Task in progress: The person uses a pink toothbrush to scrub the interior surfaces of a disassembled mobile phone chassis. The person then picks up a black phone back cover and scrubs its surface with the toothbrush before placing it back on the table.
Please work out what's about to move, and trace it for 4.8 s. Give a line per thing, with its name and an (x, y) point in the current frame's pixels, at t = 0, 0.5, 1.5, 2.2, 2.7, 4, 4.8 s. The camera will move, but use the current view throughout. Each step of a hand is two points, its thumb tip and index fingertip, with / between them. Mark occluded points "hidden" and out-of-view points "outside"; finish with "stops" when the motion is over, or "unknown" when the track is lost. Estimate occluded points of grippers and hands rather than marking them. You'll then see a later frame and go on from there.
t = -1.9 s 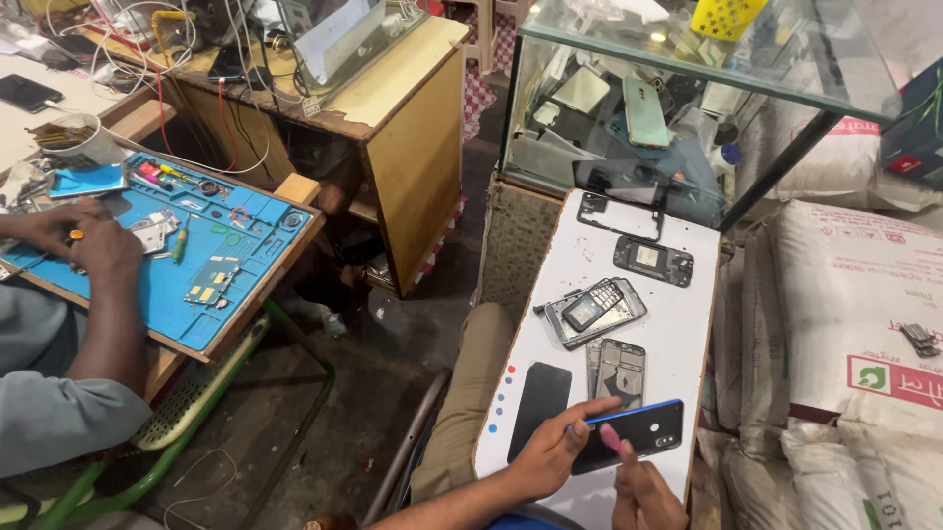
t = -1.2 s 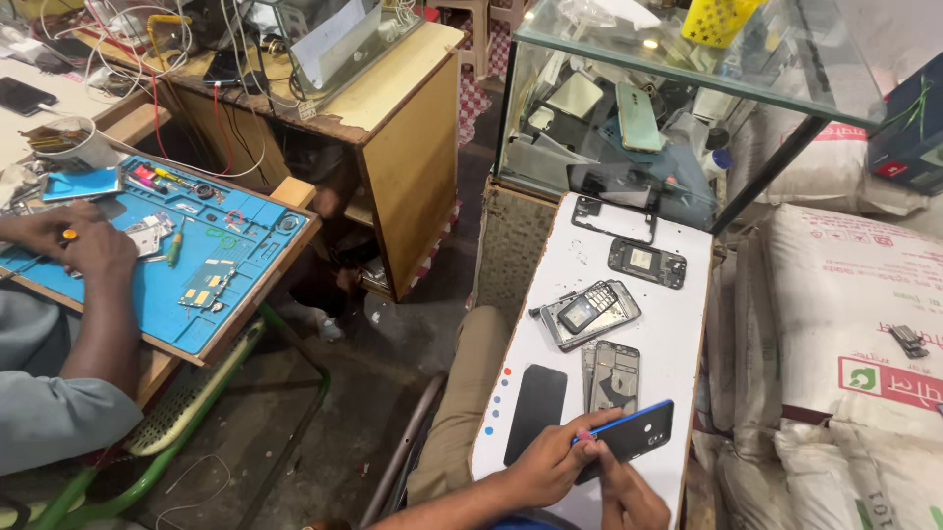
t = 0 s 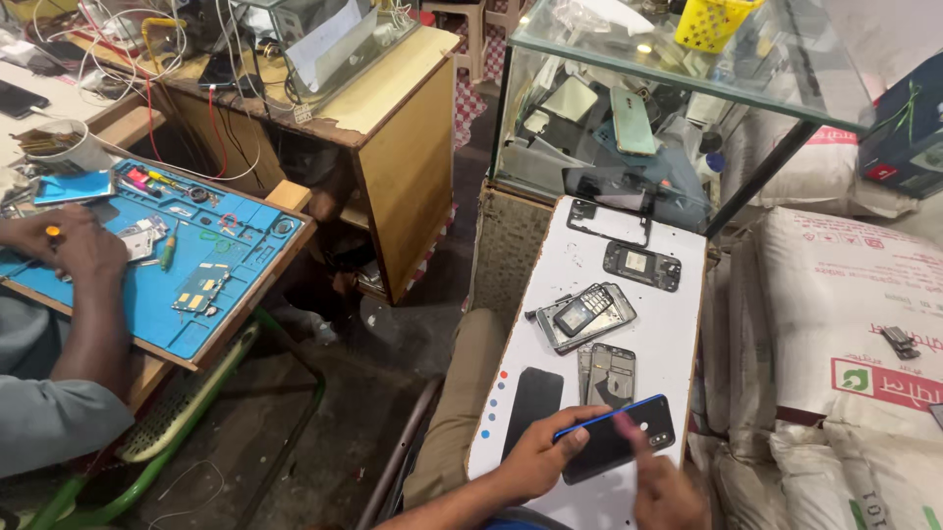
pink toothbrush: (632, 433) (662, 422) (618, 419) (571, 447) (656, 413) (639, 416) (560, 447)
black phone back cover with blue edge: (614, 437) (606, 431) (614, 424) (598, 403) (621, 433) (623, 425) (577, 397)
left hand: (586, 431)/(606, 415) (576, 421)/(597, 408) (571, 424)/(601, 401) (540, 390)/(585, 386) (581, 426)/(611, 415) (592, 425)/(619, 416) (540, 389)/(595, 391)
right hand: (656, 462)/(650, 429) (670, 459)/(672, 431) (625, 456)/(624, 424) (600, 485)/(585, 449) (659, 446)/(660, 414) (651, 451)/(648, 422) (583, 478)/(570, 448)

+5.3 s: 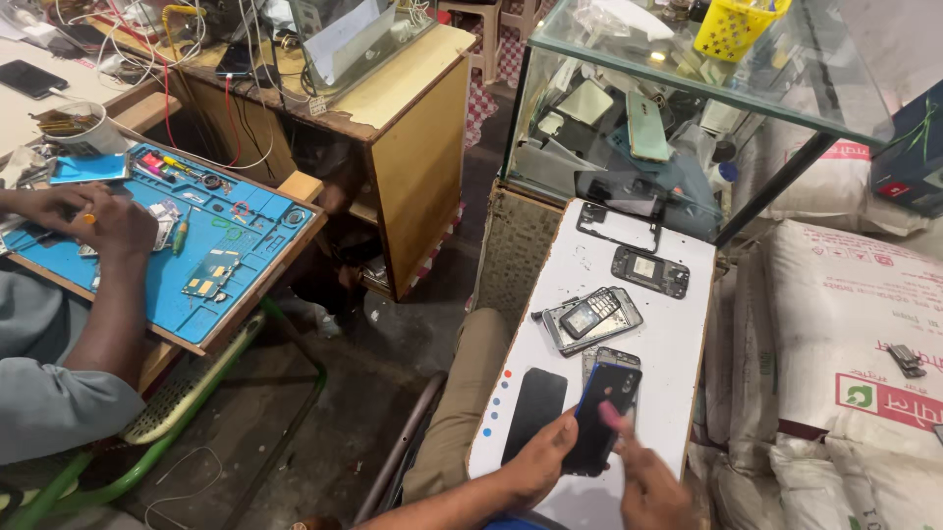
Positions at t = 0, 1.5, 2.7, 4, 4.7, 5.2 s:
pink toothbrush: (614, 420) (616, 439) (658, 441) (657, 447) (598, 432) (584, 434)
black phone back cover with blue edge: (601, 418) (591, 434) (555, 392) (560, 401) (588, 427) (586, 422)
left hand: (570, 415)/(609, 409) (564, 417)/(599, 427) (523, 370)/(575, 389) (532, 384)/(580, 401) (572, 423)/(591, 440) (569, 419)/(591, 429)
right hand: (624, 458)/(621, 421) (630, 470)/(620, 443) (656, 454)/(644, 431) (656, 459)/(657, 429) (606, 456)/(604, 445) (601, 468)/(597, 439)

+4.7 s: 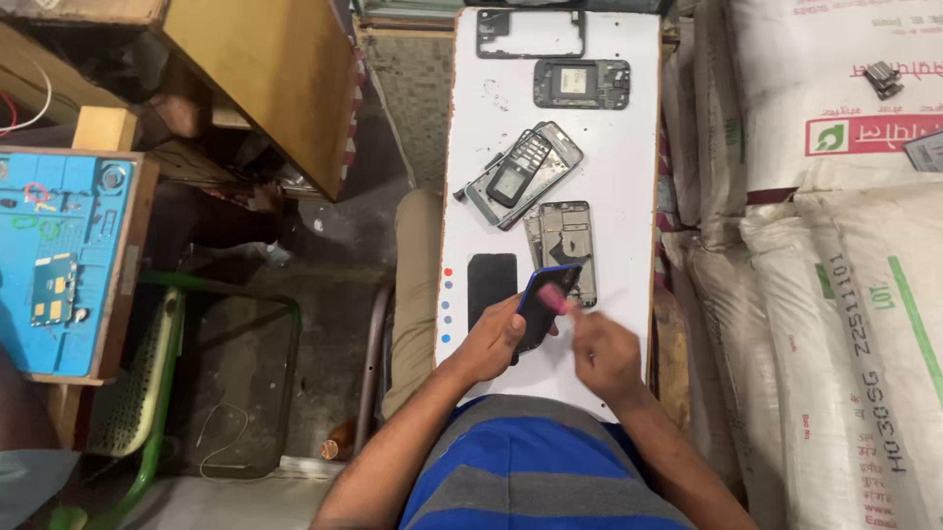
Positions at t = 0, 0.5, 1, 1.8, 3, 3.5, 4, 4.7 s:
pink toothbrush: (558, 302) (544, 308) (553, 299) (540, 307) (580, 279) (570, 282) (566, 292) (536, 312)
left hand: (520, 316)/(552, 314) (515, 314)/(549, 303) (505, 314)/(544, 310) (510, 299)/(541, 292) (499, 306)/(547, 305) (498, 308)/(542, 305) (503, 306)/(540, 310) (509, 295)/(536, 308)
right hand: (573, 321)/(566, 315) (570, 334)/(558, 312) (572, 324)/(563, 297) (569, 329)/(556, 304) (588, 309)/(589, 284) (583, 313)/(581, 289) (576, 316)/(570, 297) (561, 337)/(547, 316)

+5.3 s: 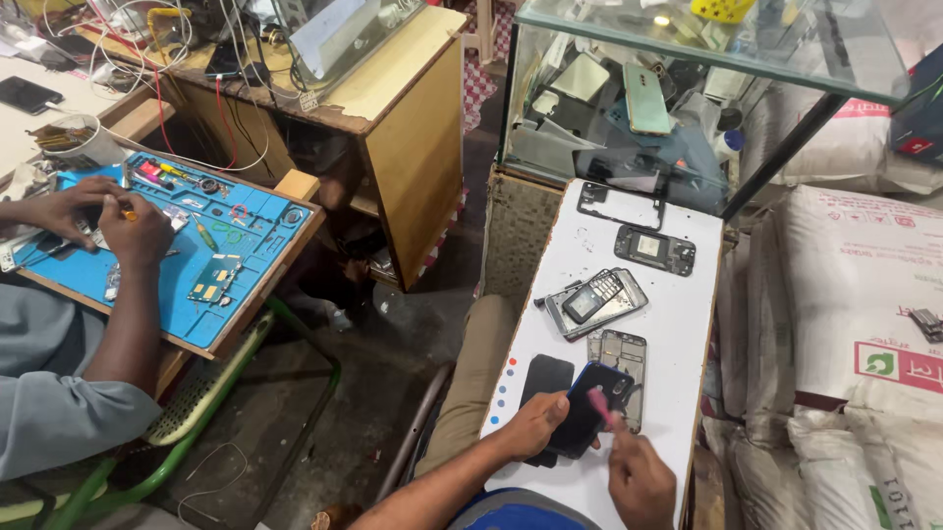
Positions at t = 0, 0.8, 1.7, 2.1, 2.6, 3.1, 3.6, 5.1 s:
pink toothbrush: (603, 408) (601, 410) (587, 418) (608, 406) (582, 420) (603, 410) (600, 412) (589, 419)
right hand: (611, 443)/(614, 414) (609, 445)/(607, 415) (605, 449)/(602, 423) (618, 441)/(620, 408) (601, 454)/(595, 424) (614, 443)/(616, 411) (613, 447)/(610, 415) (604, 450)/(601, 421)

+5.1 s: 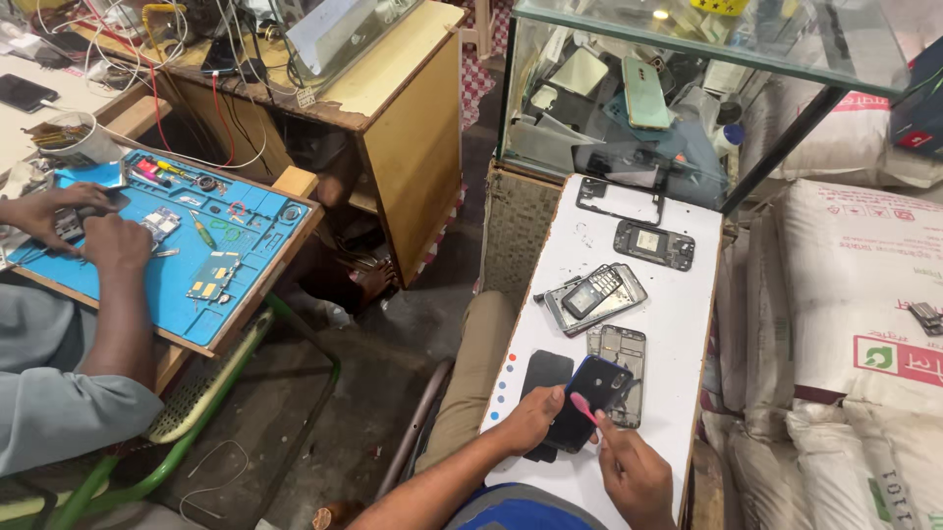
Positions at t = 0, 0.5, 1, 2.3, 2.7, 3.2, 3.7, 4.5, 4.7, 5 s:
pink toothbrush: (588, 412) (613, 401) (609, 400) (644, 395) (640, 401) (641, 402) (640, 404) (661, 414) (681, 413) (647, 384)
black phone back cover with blue edge: (586, 403) (587, 404) (584, 400) (551, 360) (511, 330) (505, 281) (580, 254) (592, 255) stops
left hand: (560, 386)/(585, 410) (555, 391)/(588, 412) (556, 385)/(585, 406) (523, 357)/(555, 356) (506, 335)/(502, 313) (504, 310)/(490, 282) (567, 258)/(558, 239) (567, 298)/(562, 270) (603, 390)/(602, 356) (609, 413)/(607, 363)
right hand: (603, 443)/(600, 414) (620, 434)/(625, 403) (616, 433)/(617, 403) (644, 422)/(651, 402) (640, 425)/(648, 403) (643, 422)/(647, 401) (641, 423)/(646, 403) (652, 431)/(670, 408) (660, 421)/(678, 401) (618, 403)/(649, 375)

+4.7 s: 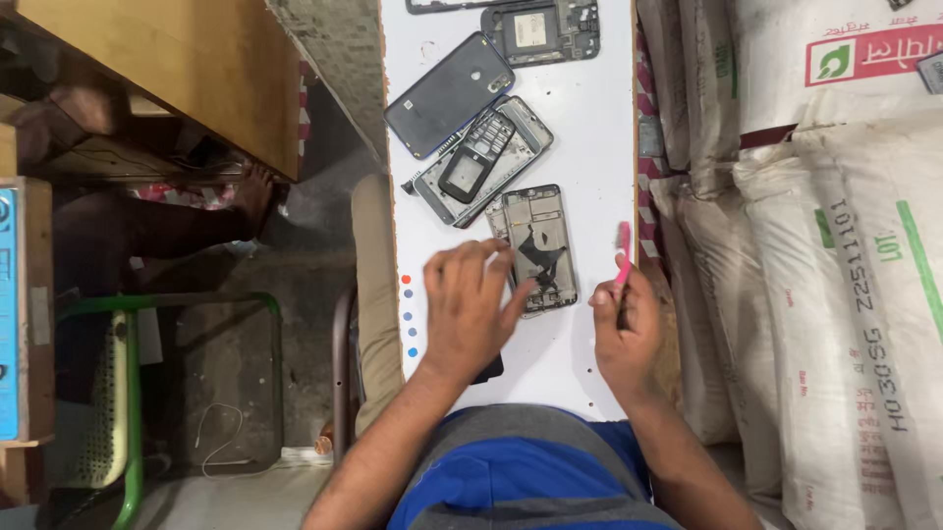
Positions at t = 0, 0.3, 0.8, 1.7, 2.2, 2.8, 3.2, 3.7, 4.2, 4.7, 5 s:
pink toothbrush: (622, 272) (573, 259) (559, 260) (602, 252) (592, 250) (583, 252) (581, 246) (575, 251) (572, 258) (576, 250) (576, 244)
left hand: (524, 287)/(507, 252) (539, 306)/(518, 253) (542, 307)/(520, 252) (562, 297)/(544, 246) (555, 291)/(550, 266) (549, 286)/(545, 274) (541, 281)/(540, 271) (537, 270)/(532, 265) (535, 276)/(537, 262) (537, 284)/(537, 269) (537, 285)/(537, 269)
right hand: (600, 292)/(616, 257) (545, 294)/(572, 247) (551, 274)/(569, 270) (594, 265)/(593, 262) (590, 267)/(601, 271) (586, 269)/(591, 264) (584, 265)/(590, 264) (573, 267)/(579, 252) (559, 277)/(575, 255) (561, 279)/(585, 260) (571, 271)/(590, 264)

